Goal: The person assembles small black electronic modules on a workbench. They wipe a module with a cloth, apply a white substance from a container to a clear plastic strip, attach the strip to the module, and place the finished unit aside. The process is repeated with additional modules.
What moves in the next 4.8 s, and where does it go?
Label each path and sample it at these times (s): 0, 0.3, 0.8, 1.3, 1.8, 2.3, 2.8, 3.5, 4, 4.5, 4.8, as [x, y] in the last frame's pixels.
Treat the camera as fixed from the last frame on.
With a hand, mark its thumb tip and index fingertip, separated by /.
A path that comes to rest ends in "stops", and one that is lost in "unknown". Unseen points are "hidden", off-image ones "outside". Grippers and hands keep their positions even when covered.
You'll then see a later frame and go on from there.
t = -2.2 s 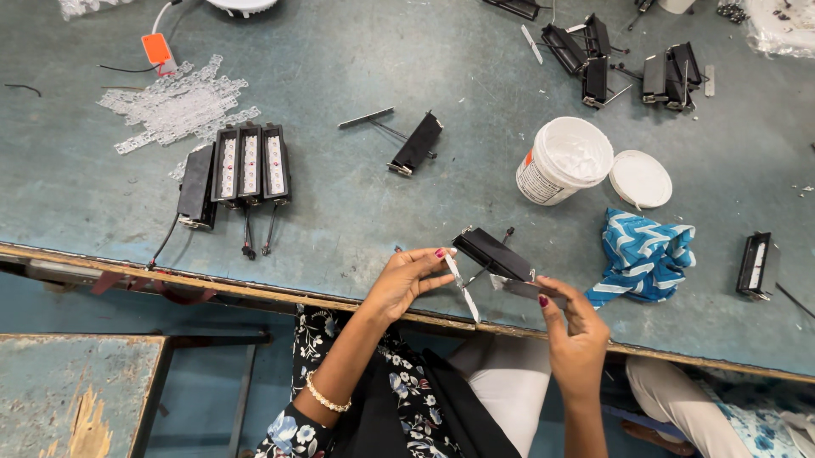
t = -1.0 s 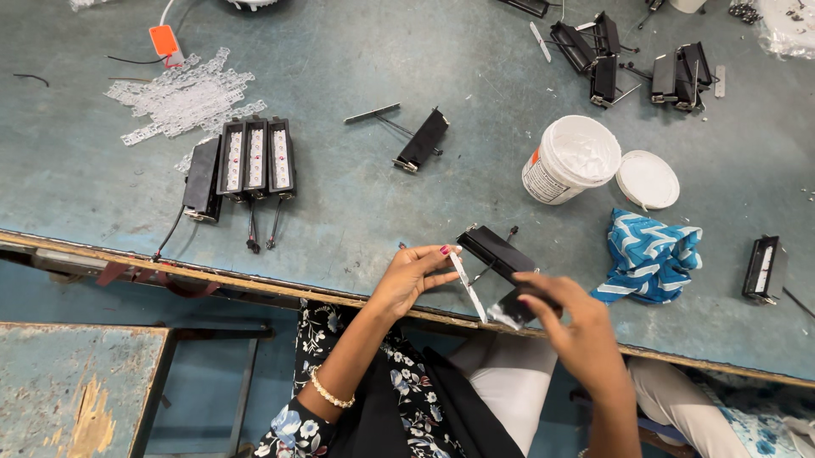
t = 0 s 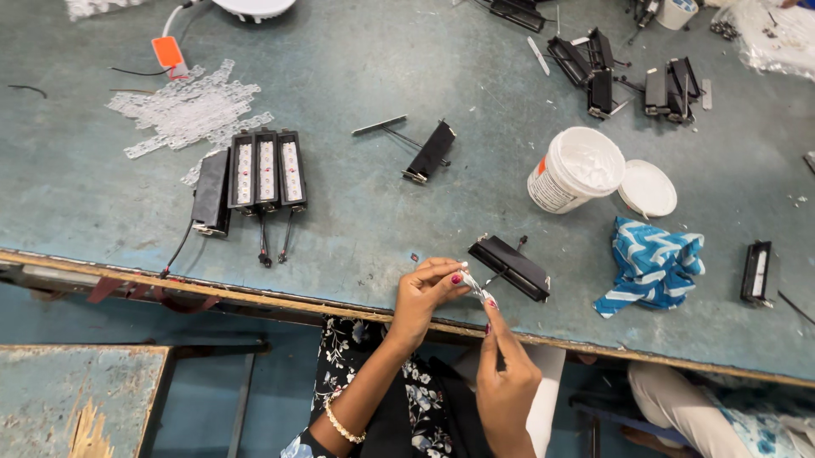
flat spreader card: [485, 305] [477, 302] [484, 305] [539, 277] [526, 268] [519, 277] [521, 294] [505, 315] [485, 321] [520, 283] [514, 269]
left hand: [456, 277]/[464, 267] [455, 278]/[464, 268] [455, 279]/[463, 269] [461, 286]/[468, 273] [462, 287]/[468, 273] [462, 287]/[468, 272] [458, 283]/[465, 271] [466, 294]/[468, 275] stops
right hand: [487, 329]/[491, 303] [486, 336]/[485, 309] [504, 344]/[498, 314] [551, 267]/[567, 250] [532, 251]/[542, 225] [523, 260]/[529, 232] [536, 301]/[545, 293] [499, 321]/[504, 300] [474, 330]/[478, 304] [530, 270]/[534, 254] [516, 252]/[525, 233]

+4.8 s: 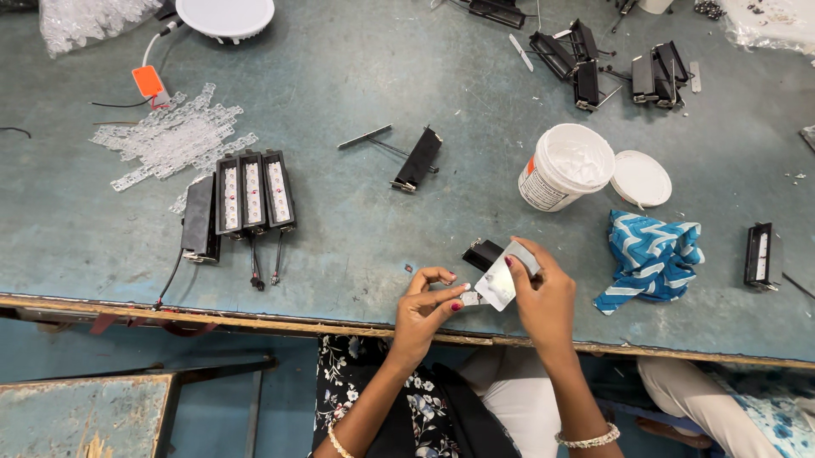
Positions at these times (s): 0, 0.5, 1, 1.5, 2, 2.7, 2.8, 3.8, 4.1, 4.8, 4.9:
flat spreader card: [507, 276] [497, 274] [505, 287] [512, 281] [510, 319] [489, 318] [492, 321] [511, 317] [502, 316] stops
right hand: [508, 258]/[515, 238] [498, 257]/[501, 234] [514, 272]/[512, 259] [523, 271]/[530, 257] [516, 333]/[513, 310] [495, 351]/[492, 323] [502, 351]/[498, 323] [514, 336]/[512, 311] [499, 334]/[498, 307] [501, 345]/[500, 319] [506, 348]/[507, 322]

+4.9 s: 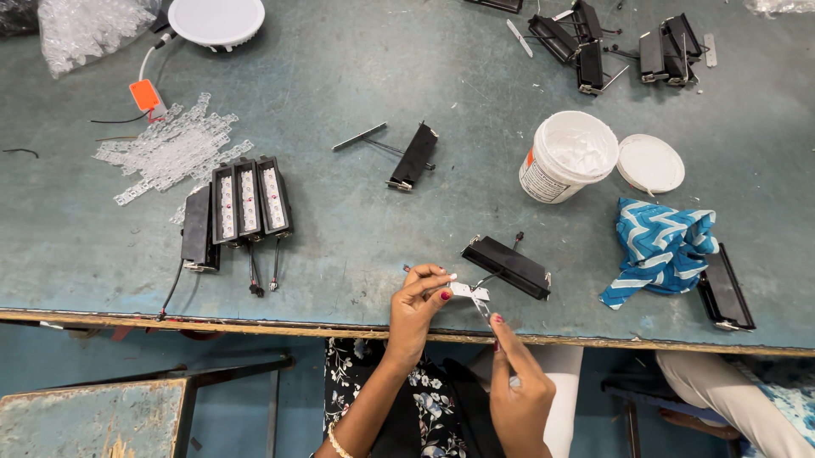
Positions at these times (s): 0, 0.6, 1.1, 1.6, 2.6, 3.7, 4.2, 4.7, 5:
white LED strip: [469, 291] [472, 294] [466, 290] [470, 293] [468, 293] [496, 294] [481, 278] [471, 279] [471, 282]
flat spreader card: [488, 317] [472, 311] [630, 230] [672, 191] stops
left hand: [451, 294]/[453, 278] [454, 298]/[452, 283] [447, 293]/[445, 282] [446, 286]/[446, 278] [444, 273]/[451, 272] [450, 284]/[465, 283] [618, 294]/[614, 257] [668, 252]/[661, 242] [665, 245]/[667, 241]
right hand: [497, 347]/[497, 319] [490, 345]/[481, 316] [648, 253]/[653, 245] [684, 177]/[682, 183] [493, 324]/[483, 310] [522, 317]/[503, 318] [514, 315]/[498, 306] [491, 304]/[479, 299] [492, 304]/[478, 299]

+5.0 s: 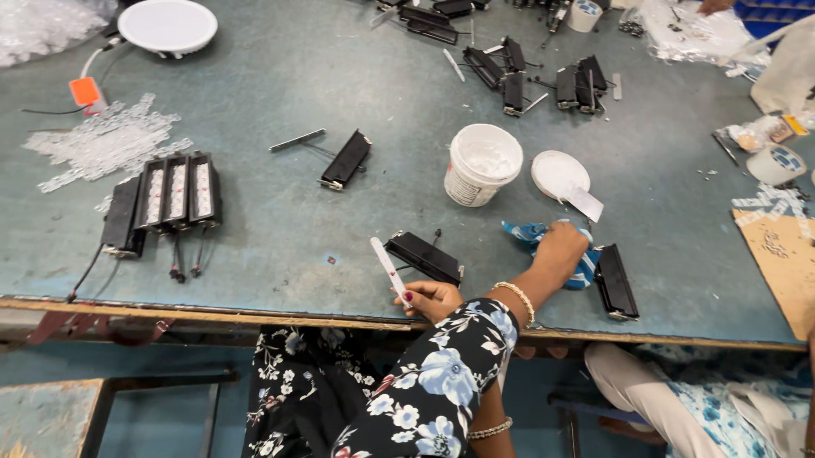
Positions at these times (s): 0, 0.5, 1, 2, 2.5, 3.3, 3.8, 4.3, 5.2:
blue and white patterned cloth: [555, 251] [533, 233] [533, 233] [533, 233] [533, 233] [535, 223] [520, 229] [511, 231] [525, 249]
left hand: [568, 247]/[570, 244] [601, 267]/[609, 239] [378, 266]/[376, 270] [376, 259]/[377, 277] [376, 257]/[377, 275] [376, 258]/[376, 279] [376, 261]/[376, 279] stops
right hand: [408, 293]/[398, 291] [409, 293]/[398, 292] [409, 296]/[400, 292] [409, 265]/[387, 286] [413, 261]/[388, 268] [525, 243]/[560, 220] [531, 250]/[539, 243] [520, 253]/[526, 243] [515, 262]/[532, 254]

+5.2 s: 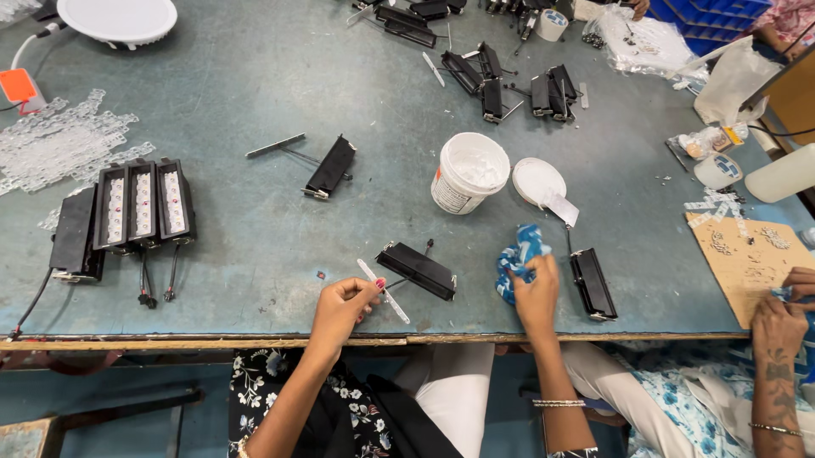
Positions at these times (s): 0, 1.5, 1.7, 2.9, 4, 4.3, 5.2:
white LED strip: [383, 291] [359, 289] [359, 284] [366, 271] [373, 277] [376, 271] [388, 266]
left hand: [378, 283]/[378, 300] [351, 280]/[358, 294] [354, 272]/[359, 284] [366, 260]/[364, 273] [374, 266]/[371, 280] [375, 261]/[373, 274] [389, 256]/[384, 268]
right hand: [510, 274]/[526, 266] [433, 286]/[429, 268] [425, 280]/[421, 267] [428, 282]/[427, 275] [418, 283]/[418, 278] [418, 285]/[420, 281] [421, 272]/[418, 272]

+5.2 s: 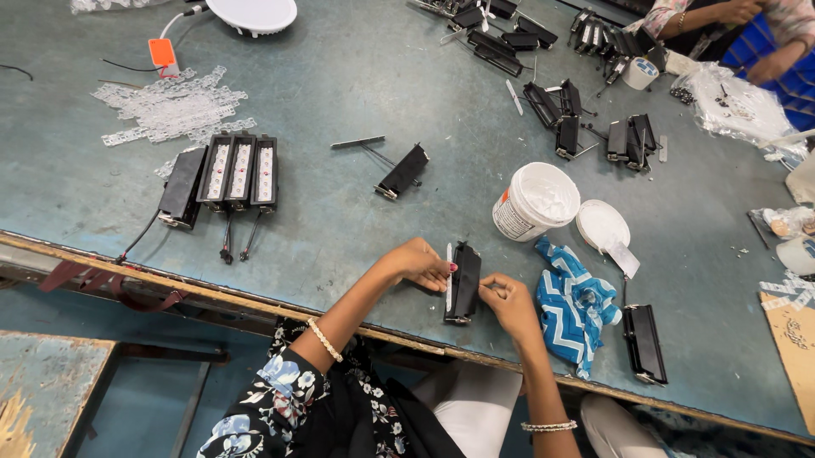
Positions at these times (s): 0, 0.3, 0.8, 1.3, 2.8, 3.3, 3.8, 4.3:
left hand: [454, 268]/[445, 278] [454, 270]/[445, 279] [458, 273]/[448, 281] [459, 274]/[449, 279] [468, 274]/[459, 273] [464, 281]/[455, 276] [471, 291]/[462, 290] [463, 289]/[461, 275]
right hand: [480, 290]/[477, 290] [480, 291]/[479, 291] [480, 293]/[482, 294] [481, 293]/[482, 287] [476, 279]/[472, 268] [478, 276]/[477, 270] [489, 294]/[488, 294] [487, 294]/[485, 292]

